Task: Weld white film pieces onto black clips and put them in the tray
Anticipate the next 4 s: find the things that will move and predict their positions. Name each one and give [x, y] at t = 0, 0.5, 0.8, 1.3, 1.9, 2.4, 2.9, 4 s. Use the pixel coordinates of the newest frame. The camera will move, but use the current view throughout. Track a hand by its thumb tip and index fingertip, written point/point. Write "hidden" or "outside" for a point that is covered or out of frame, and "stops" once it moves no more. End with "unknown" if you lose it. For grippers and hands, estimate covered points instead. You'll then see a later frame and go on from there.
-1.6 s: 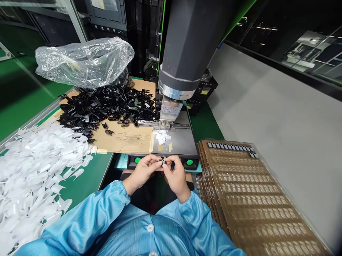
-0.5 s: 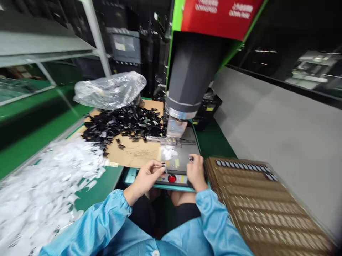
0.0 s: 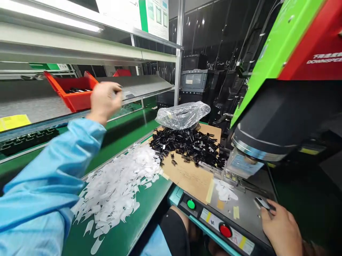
white film piece: hidden hidden hidden [224, 199] [229, 182] hidden hidden hidden
white film piece: hidden hidden hidden [237, 205] [240, 188] hidden hidden hidden
left hand: [125, 91]/[124, 92] [179, 152]/[176, 148] [218, 206]/[218, 200] [223, 201]/[221, 203] [226, 183]/[227, 185] [229, 188]/[233, 184] [177, 166]/[180, 161] [193, 182]/[196, 185]
right hand: [263, 208]/[264, 199] [244, 209]/[242, 200] [238, 207]/[233, 201] [238, 206]/[236, 206] [244, 193]/[240, 190] [237, 192]/[234, 180] [213, 181]/[212, 174] [248, 213]/[238, 209]

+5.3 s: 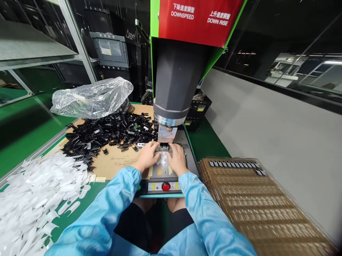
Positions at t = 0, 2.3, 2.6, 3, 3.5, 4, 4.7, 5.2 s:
black plastic clip: [162, 146] [161, 144] [161, 144] [161, 144] [161, 145] [160, 177] [160, 183] [160, 185]
black plastic clip: [167, 146] [165, 144] [165, 144] [165, 144] [169, 145] [165, 177] [166, 183] [169, 185]
left hand: [160, 152]/[160, 143] [141, 181]/[141, 164] [139, 181]/[140, 165] [156, 151]/[156, 144] [164, 147]/[163, 144] [162, 183]/[159, 177] [163, 189]/[160, 183] [159, 185]/[163, 180]

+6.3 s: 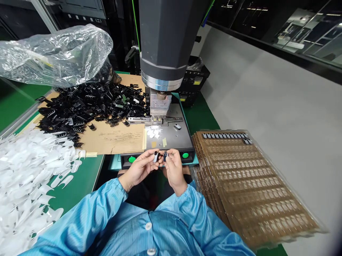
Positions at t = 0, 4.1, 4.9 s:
black plastic clip: [165, 156] [244, 141] [245, 140]
right hand: [166, 155]/[168, 153] [243, 142]/[245, 139] [238, 142]/[238, 141]

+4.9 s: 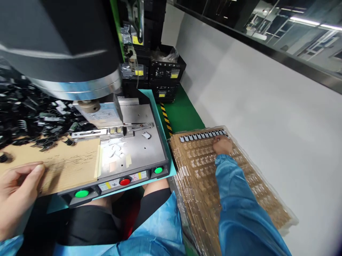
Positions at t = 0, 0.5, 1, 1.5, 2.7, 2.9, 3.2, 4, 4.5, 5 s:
white film piece: hidden hidden hidden [101, 150] [112, 133] [113, 131] [107, 127] [107, 127] hidden hidden
white film piece: hidden hidden hidden [124, 144] [117, 133] [118, 130] [115, 127] [115, 127] hidden hidden
handful of black clips: hidden hidden hidden hidden hidden hidden hidden outside outside [33, 155]
right hand: [216, 139]/[216, 138] [139, 144]/[138, 140] [119, 150]/[119, 151] [127, 147]/[124, 141] [122, 142]/[116, 131] [122, 141]/[118, 130] [124, 139]/[119, 131] [125, 139]/[122, 133] stops

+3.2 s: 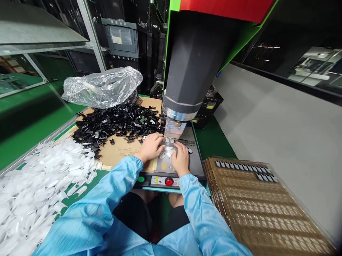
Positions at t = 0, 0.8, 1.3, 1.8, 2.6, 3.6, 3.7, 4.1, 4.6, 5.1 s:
black plastic clip: hidden hidden hidden hidden [131, 153] [154, 163] [154, 162] [159, 147] [167, 142] [168, 140]
black plastic clip: hidden hidden hidden hidden [145, 151] [172, 142] stops
handful of black clips: hidden [110, 127] [108, 131] [131, 145] [125, 147] stops
left hand: [163, 146]/[166, 139] [139, 142]/[137, 141] [119, 133]/[112, 127] [131, 137]/[128, 132] [130, 156]/[132, 157] [155, 164]/[155, 161] [155, 163]/[155, 163] [158, 149]/[159, 147] [168, 146]/[169, 140] [145, 147]/[148, 144]
right hand: [175, 151]/[173, 144] [175, 150]/[173, 146] [175, 150]/[173, 145] [175, 150]/[174, 145] [148, 153]/[147, 150] [172, 143]/[172, 140] [172, 144]/[171, 139] [173, 146]/[171, 140] [173, 148]/[171, 140] [190, 167]/[189, 159]

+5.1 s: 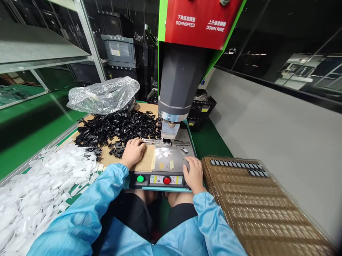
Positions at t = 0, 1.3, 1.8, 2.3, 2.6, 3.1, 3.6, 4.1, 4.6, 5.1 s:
black plastic clip: [165, 141] [165, 141] [165, 141] [165, 141] [164, 141] [163, 157] [164, 177] [161, 177] stops
black plastic clip: [169, 141] [169, 141] [169, 141] [169, 141] [169, 141] [169, 158] [168, 177] [166, 177] [164, 178] [168, 178]
left hand: [144, 148]/[147, 146] [145, 176]/[148, 163] [155, 165]/[154, 159] [159, 148]/[158, 142] [167, 144]/[168, 139] [164, 161]/[163, 157] [165, 183]/[164, 177] [164, 182]/[163, 177] [164, 182]/[162, 179] [160, 177]/[164, 176]
right hand: [186, 165]/[185, 158] [187, 177]/[189, 168] [170, 166]/[171, 156] [173, 152]/[173, 146] [169, 143]/[171, 141] [168, 160]/[169, 154] [168, 182]/[169, 175] [166, 181]/[169, 176] [166, 181]/[169, 176] [171, 179]/[170, 172]

